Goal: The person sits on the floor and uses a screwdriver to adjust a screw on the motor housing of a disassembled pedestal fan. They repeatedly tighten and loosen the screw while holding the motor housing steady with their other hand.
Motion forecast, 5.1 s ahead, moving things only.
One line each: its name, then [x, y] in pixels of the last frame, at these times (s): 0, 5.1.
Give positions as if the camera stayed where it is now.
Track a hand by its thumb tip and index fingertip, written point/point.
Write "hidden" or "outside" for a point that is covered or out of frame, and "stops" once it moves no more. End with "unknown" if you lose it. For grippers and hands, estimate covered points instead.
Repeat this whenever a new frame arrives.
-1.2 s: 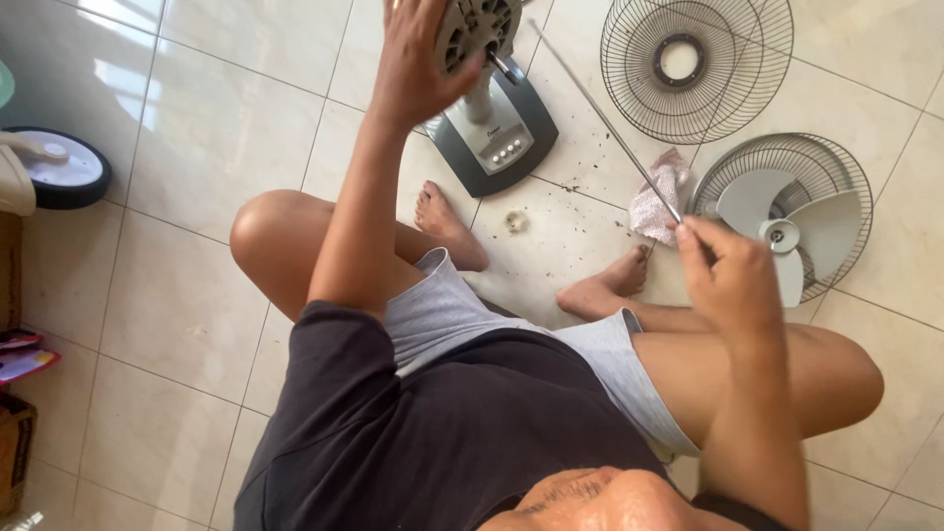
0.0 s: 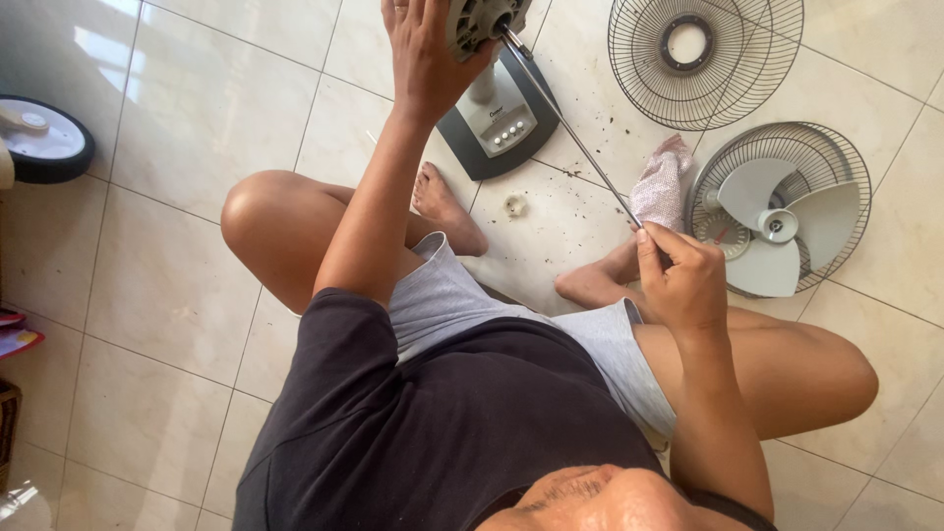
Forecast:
right hand: [642, 232]/[641, 222] [672, 233]/[674, 214]

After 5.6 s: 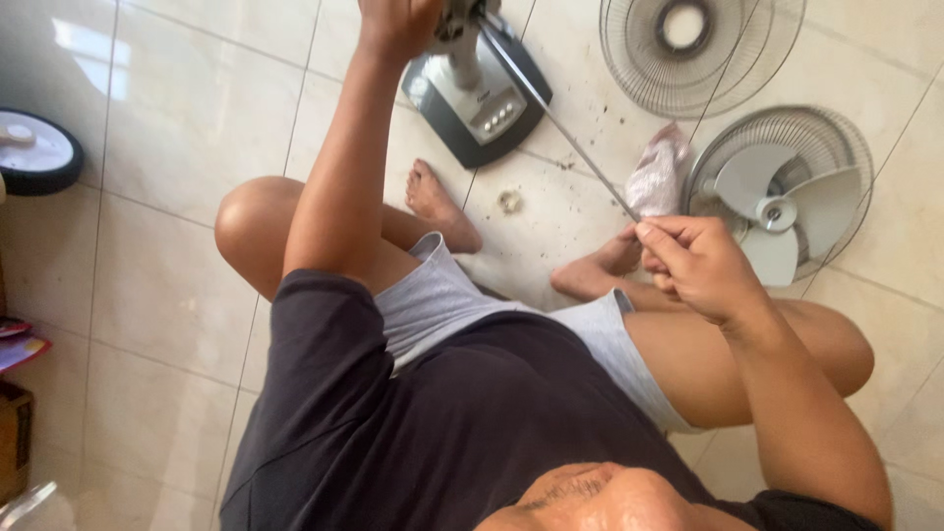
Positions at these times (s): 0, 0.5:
right hand: [647, 231]/[630, 233] [649, 250]/[647, 237]

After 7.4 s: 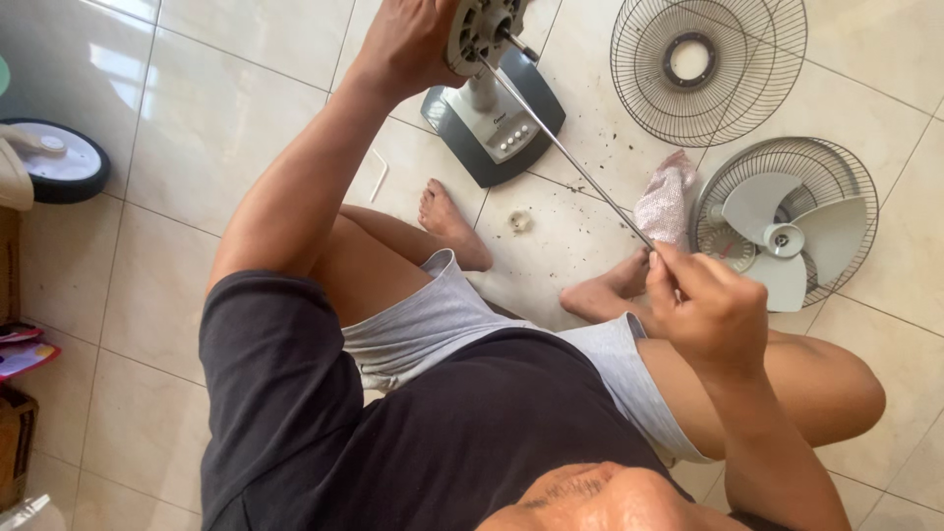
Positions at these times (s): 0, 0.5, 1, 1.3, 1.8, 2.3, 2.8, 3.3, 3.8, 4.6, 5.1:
long screwdriver with orange handle: [588, 180] [593, 177] [597, 182] [635, 156] [603, 152] [591, 156] [583, 150] [574, 163] [597, 152] [613, 153] [618, 149]
right hand: [656, 260]/[661, 245] [668, 255]/[668, 235] [666, 250]/[670, 237] [693, 254]/[698, 238] [668, 251]/[672, 231] [657, 249]/[658, 229] [652, 248]/[654, 229] [627, 253]/[629, 233] [666, 258]/[677, 239] [697, 252]/[705, 230] [705, 245]/[735, 226]

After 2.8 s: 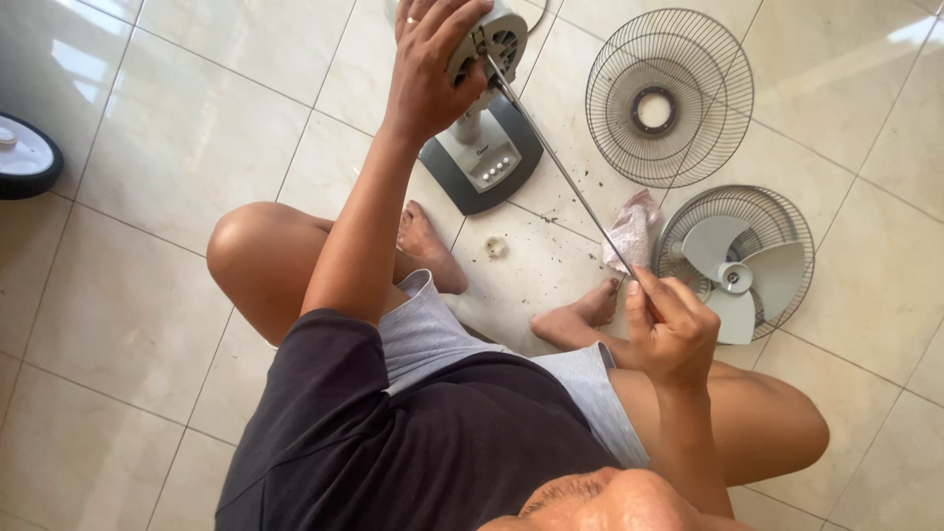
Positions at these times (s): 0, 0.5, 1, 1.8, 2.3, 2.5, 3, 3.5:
long screwdriver with orange handle: [575, 190] [565, 201] [589, 193] [603, 195] [609, 192] [617, 188] [615, 181] [610, 183]
right hand: [635, 283]/[637, 266] [611, 286]/[612, 268] [649, 292]/[660, 275] [677, 288]/[682, 268] [684, 282]/[711, 266] [682, 274]/[704, 268] [690, 262]/[693, 239] [677, 263]/[683, 255]

